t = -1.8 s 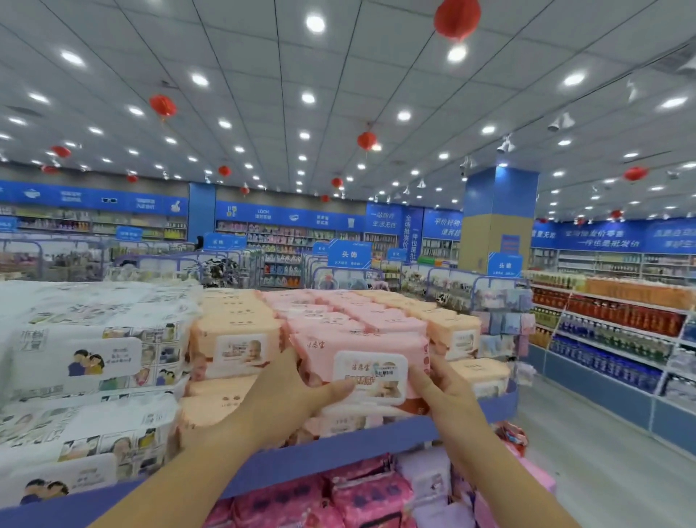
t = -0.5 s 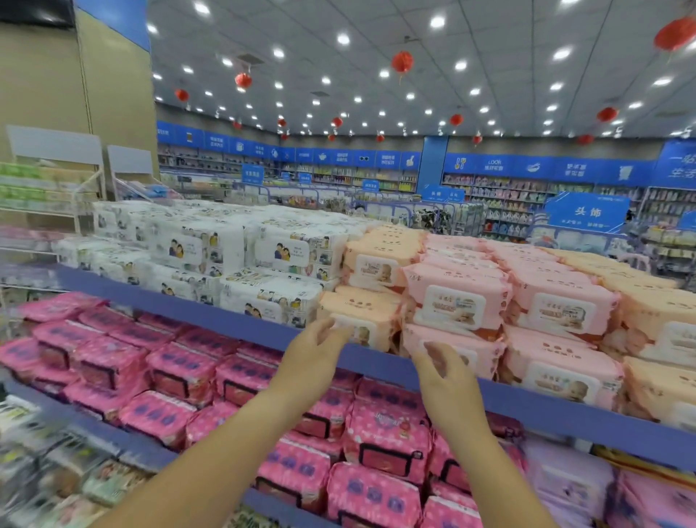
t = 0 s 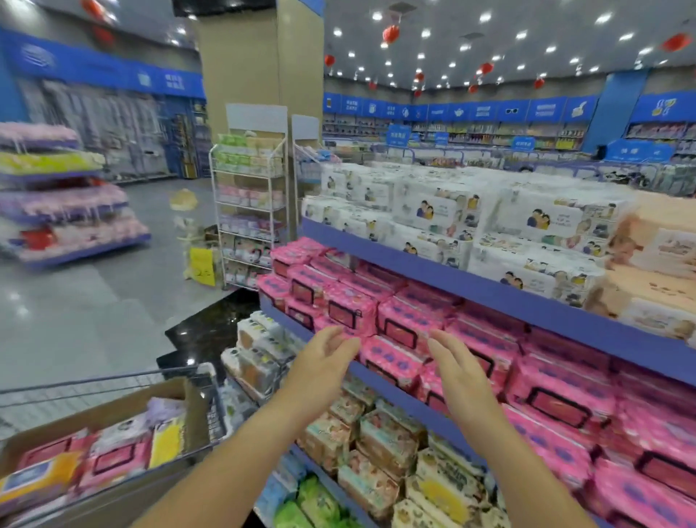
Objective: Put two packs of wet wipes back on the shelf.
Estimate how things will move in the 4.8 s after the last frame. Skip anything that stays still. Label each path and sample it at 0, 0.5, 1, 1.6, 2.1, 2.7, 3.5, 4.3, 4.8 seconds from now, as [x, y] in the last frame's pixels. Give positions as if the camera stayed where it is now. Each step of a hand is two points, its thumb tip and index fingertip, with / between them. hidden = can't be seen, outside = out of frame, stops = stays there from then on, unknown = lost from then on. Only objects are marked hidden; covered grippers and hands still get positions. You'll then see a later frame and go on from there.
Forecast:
orange wipes pack with blue label: [38, 482] [38, 482] [38, 482] [38, 482] [48, 479] [61, 460] [71, 374] [211, 275] [304, 307]
hot pink wipes pack with black-rimmed lid: [114, 462] [114, 462] [114, 462] [114, 462] [125, 468] [120, 462] [174, 384] [335, 311] [422, 365]
left hand: [346, 331]/[336, 319] [95, 362]/[92, 361] [19, 411]/[15, 419] [16, 489]/[12, 505] [41, 476]/[10, 495] [52, 455]/[53, 469] [61, 371]/[66, 369] [191, 269]/[215, 270] [296, 299]/[301, 296]
right hand: [421, 335]/[417, 324] [190, 324]/[191, 321] [124, 372]/[127, 376] [118, 435]/[125, 442] [114, 452]/[157, 454] [94, 450]/[120, 454] [144, 363]/[163, 366] [286, 291]/[322, 289] [387, 330]/[431, 329]

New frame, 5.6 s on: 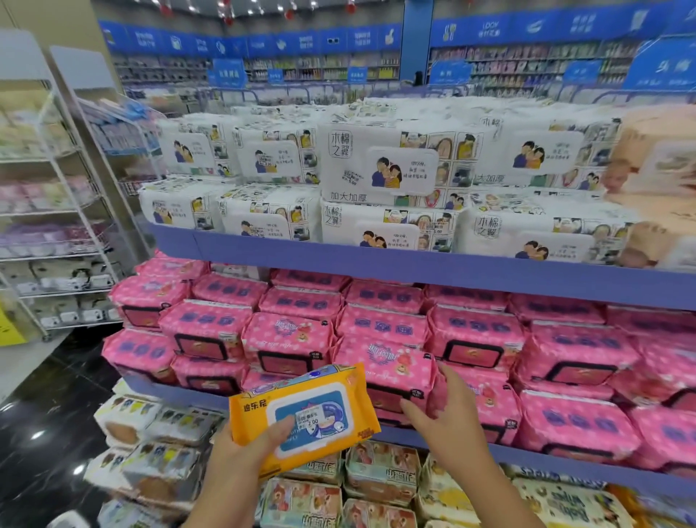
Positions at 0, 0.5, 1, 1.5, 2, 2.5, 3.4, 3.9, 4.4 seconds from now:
orange wipes pack with blue label: [304, 418] [471, 394] outside outside outside outside outside outside outside
left hand: [315, 435]/[294, 400] [461, 398]/[451, 370] outside outside outside outside outside outside outside
right hand: [403, 397]/[436, 358] [524, 404]/[520, 386] outside outside outside outside outside outside outside

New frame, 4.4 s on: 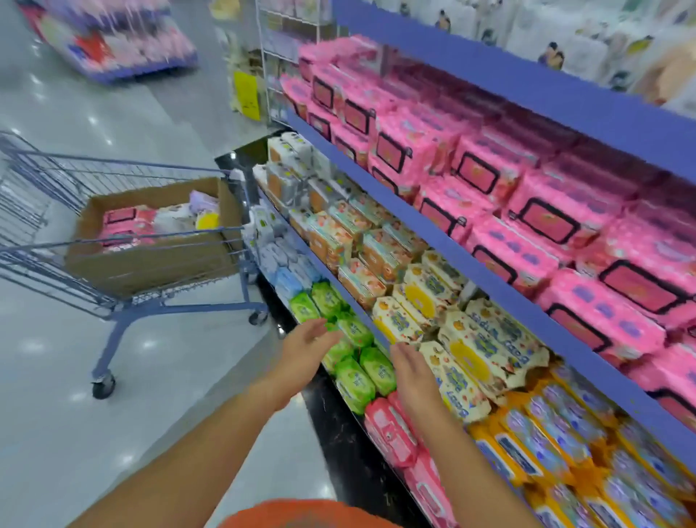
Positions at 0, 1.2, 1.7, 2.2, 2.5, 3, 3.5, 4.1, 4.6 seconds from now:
cream Baby Wipes pack with yellow lid: [208, 222] [208, 222] [208, 222] [204, 221] [140, 181] [107, 191] [105, 260] [84, 194] [77, 194]
left hand: [332, 322]/[322, 312] [105, 179]/[101, 187] [114, 221]/[110, 229] [144, 217]/[142, 221] [140, 163]/[147, 180] [92, 179]/[104, 200] [68, 253]/[69, 266] [70, 191]/[75, 196] [55, 190]/[67, 198]
right hand: [386, 339]/[385, 335] [171, 168]/[180, 176] [181, 214]/[206, 219] [189, 227]/[218, 220] [144, 193]/[156, 180] [182, 219]/[199, 223] [198, 245]/[229, 243] [191, 229]/[211, 226] [158, 239]/[177, 249]

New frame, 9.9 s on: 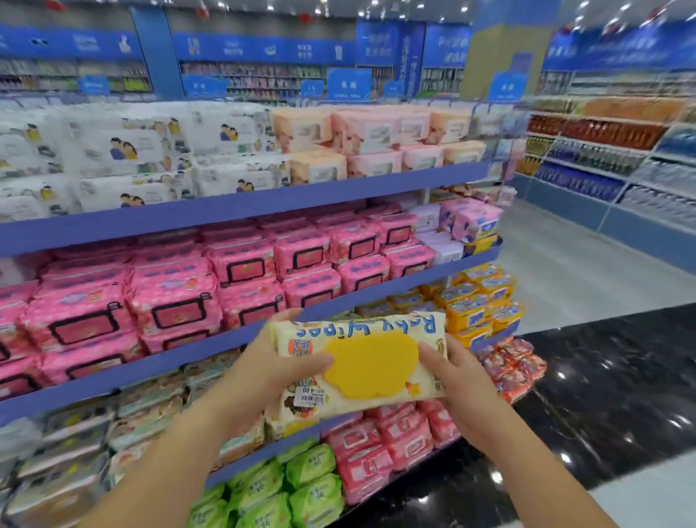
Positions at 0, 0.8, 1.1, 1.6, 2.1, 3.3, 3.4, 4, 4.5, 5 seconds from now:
cream Baby Wipes pack with yellow lid: [359, 367] [383, 360] [362, 357] [356, 364] [357, 354] hidden hidden hidden hidden hidden
left hand: [336, 363]/[313, 315] [369, 373]/[350, 340] [352, 373]/[331, 348] [345, 373]/[329, 361] [334, 358]/[321, 366] outside outside unknown
right hand: [419, 347]/[409, 335] [409, 378]/[408, 352] [382, 366]/[382, 346] [383, 368]/[379, 348] [375, 349]/[379, 344] outside outside outside outside outside

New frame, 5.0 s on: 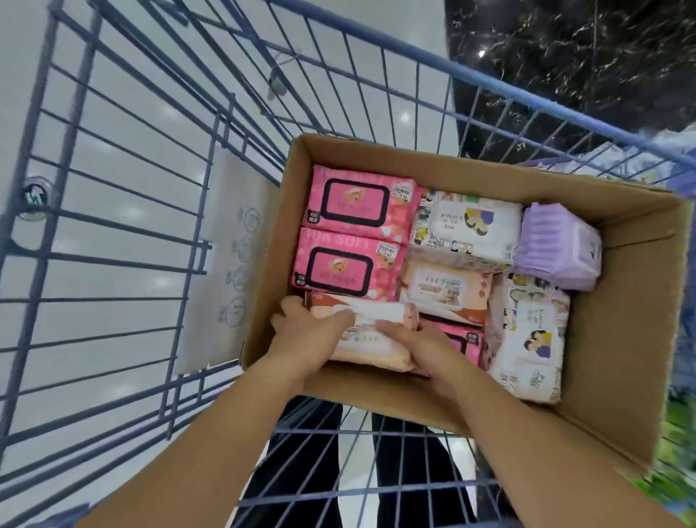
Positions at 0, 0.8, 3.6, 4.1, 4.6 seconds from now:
peach wipes pack with white lid: [362, 331] [302, 226] hidden hidden hidden
hot pink wipes pack with black-rimmed lid: [348, 267] [362, 278] hidden hidden hidden
left hand: [354, 312]/[308, 298] [283, 252]/[289, 234] unknown
right hand: [373, 323]/[384, 329] [362, 267]/[373, 285] unknown

